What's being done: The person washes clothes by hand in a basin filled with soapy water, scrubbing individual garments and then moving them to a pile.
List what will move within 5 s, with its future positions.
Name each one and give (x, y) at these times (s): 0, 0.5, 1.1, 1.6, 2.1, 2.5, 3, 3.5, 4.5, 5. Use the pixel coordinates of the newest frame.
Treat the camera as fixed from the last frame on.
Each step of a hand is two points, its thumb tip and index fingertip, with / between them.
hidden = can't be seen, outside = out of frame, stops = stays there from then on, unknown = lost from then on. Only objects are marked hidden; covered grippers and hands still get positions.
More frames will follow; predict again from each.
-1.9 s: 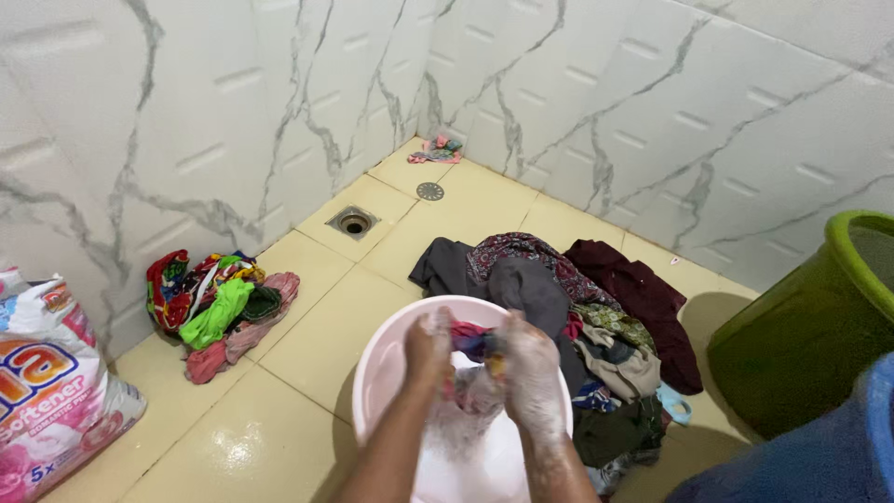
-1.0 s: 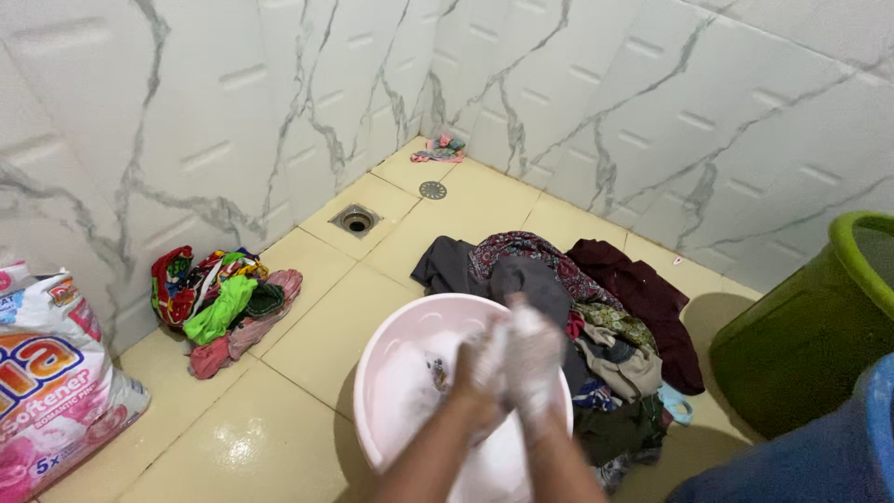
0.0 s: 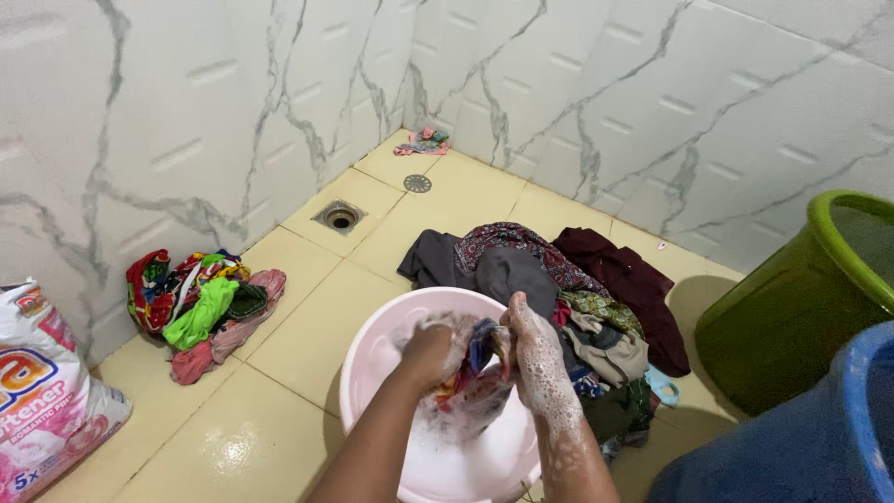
multicolored purple and pink garment: (476, 367) (451, 381) (486, 396) (483, 372) (466, 383) (492, 381) (504, 378) (494, 355) (492, 407) (480, 385)
left hand: (475, 315)/(462, 321) (541, 378)/(527, 389) (568, 422)/(564, 415) (497, 352)/(486, 351) (473, 349)/(473, 348) (501, 384)/(495, 381) (516, 376)/(507, 368) (481, 340)/(469, 300) (502, 368)/(499, 350) (483, 336)/(475, 314)
right hand: (517, 296)/(497, 327) (494, 338)/(470, 353) (504, 346)/(478, 352) (520, 344)/(485, 343) (504, 338)/(469, 341) (518, 348)/(486, 348) (521, 341)/(490, 339) (490, 350)/(486, 331) (496, 343)/(487, 342) (505, 333)/(487, 337)

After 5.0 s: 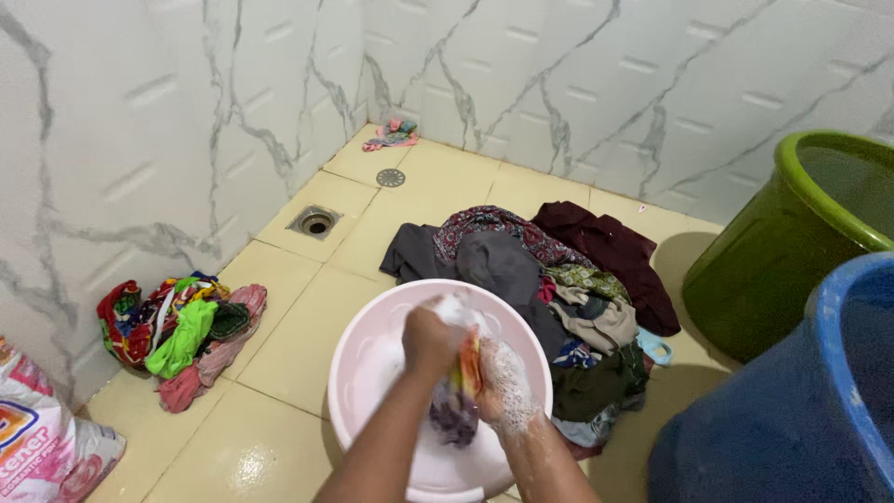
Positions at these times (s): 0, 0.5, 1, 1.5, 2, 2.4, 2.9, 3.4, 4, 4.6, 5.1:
multicolored purple and pink garment: (461, 380) (455, 366) (467, 360) (451, 389) (450, 385) (456, 386) (452, 380) (471, 366) (465, 324) (466, 347) (448, 360)
left hand: (459, 331)/(449, 310) (454, 337)/(461, 335) (452, 362)/(451, 337) (456, 338)/(455, 349) (454, 330)/(448, 330) (451, 342)/(446, 344) (442, 336)/(438, 337) (455, 324)/(459, 313) (464, 280)/(455, 271) (482, 400)/(448, 315) (467, 374)/(457, 363)
right hand: (478, 325)/(462, 332) (476, 352)/(463, 329) (503, 311)/(483, 311) (461, 344)/(450, 346) (464, 345)/(450, 351) (462, 344)/(449, 350) (463, 337)/(449, 341) (483, 321)/(467, 317) (441, 369)/(454, 334) (456, 354)/(459, 315) (452, 345)/(466, 329)

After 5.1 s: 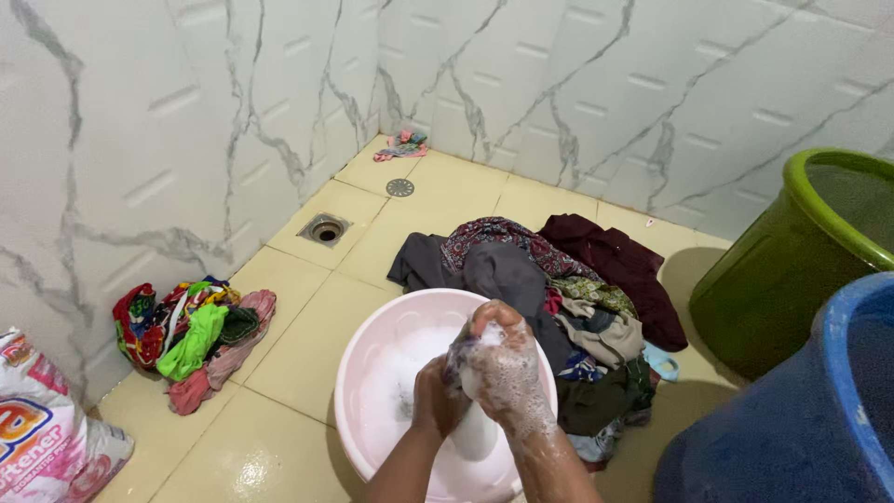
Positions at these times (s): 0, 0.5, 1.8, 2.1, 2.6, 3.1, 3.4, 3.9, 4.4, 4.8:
multicolored purple and pink garment: (460, 363) (465, 358) (473, 394) (480, 336) (487, 300) (474, 339) (503, 315) (491, 299) (425, 274) (435, 284)
left hand: (477, 378)/(467, 366) (493, 391)/(453, 321) (506, 368)/(495, 350) (487, 322)/(478, 326) (502, 301)/(492, 299) (505, 320)/(490, 309) (493, 372)/(520, 320) (516, 374)/(502, 328) (475, 303)/(467, 305) (491, 304)/(483, 312)
right hand: (464, 349)/(479, 333) (472, 347)/(477, 326) (477, 289)/(482, 319) (510, 300)/(489, 309) (465, 329)/(467, 321) (447, 348)/(449, 326) (476, 329)/(471, 313) (479, 315)/(493, 286) (422, 360)/(480, 308) (444, 333)/(469, 303)

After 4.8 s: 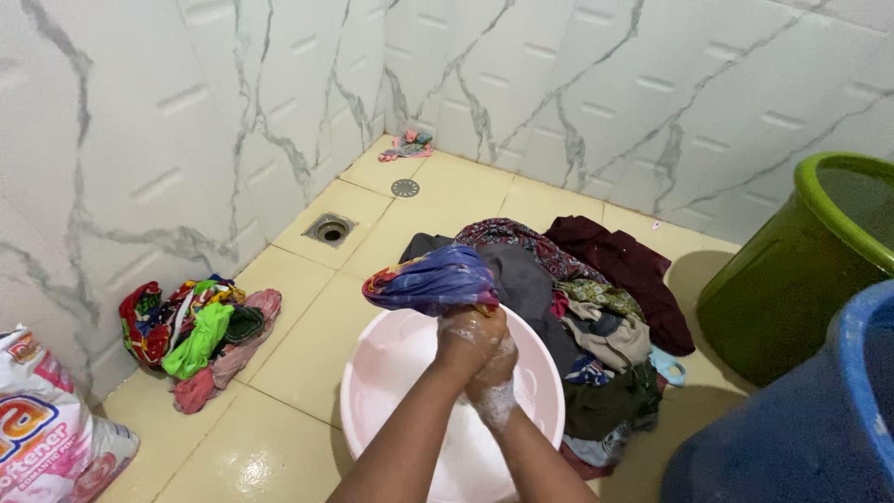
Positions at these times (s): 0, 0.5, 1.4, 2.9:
multicolored purple and pink garment: (441, 284) (421, 304) (475, 322) (294, 327)
left hand: (498, 305)/(490, 313) (471, 311)/(469, 307) (515, 355)/(511, 346) (330, 299)/(322, 323)
right hand: (451, 333)/(476, 303) (473, 353)/(451, 344) (505, 317)/(475, 314) (351, 305)/(348, 306)

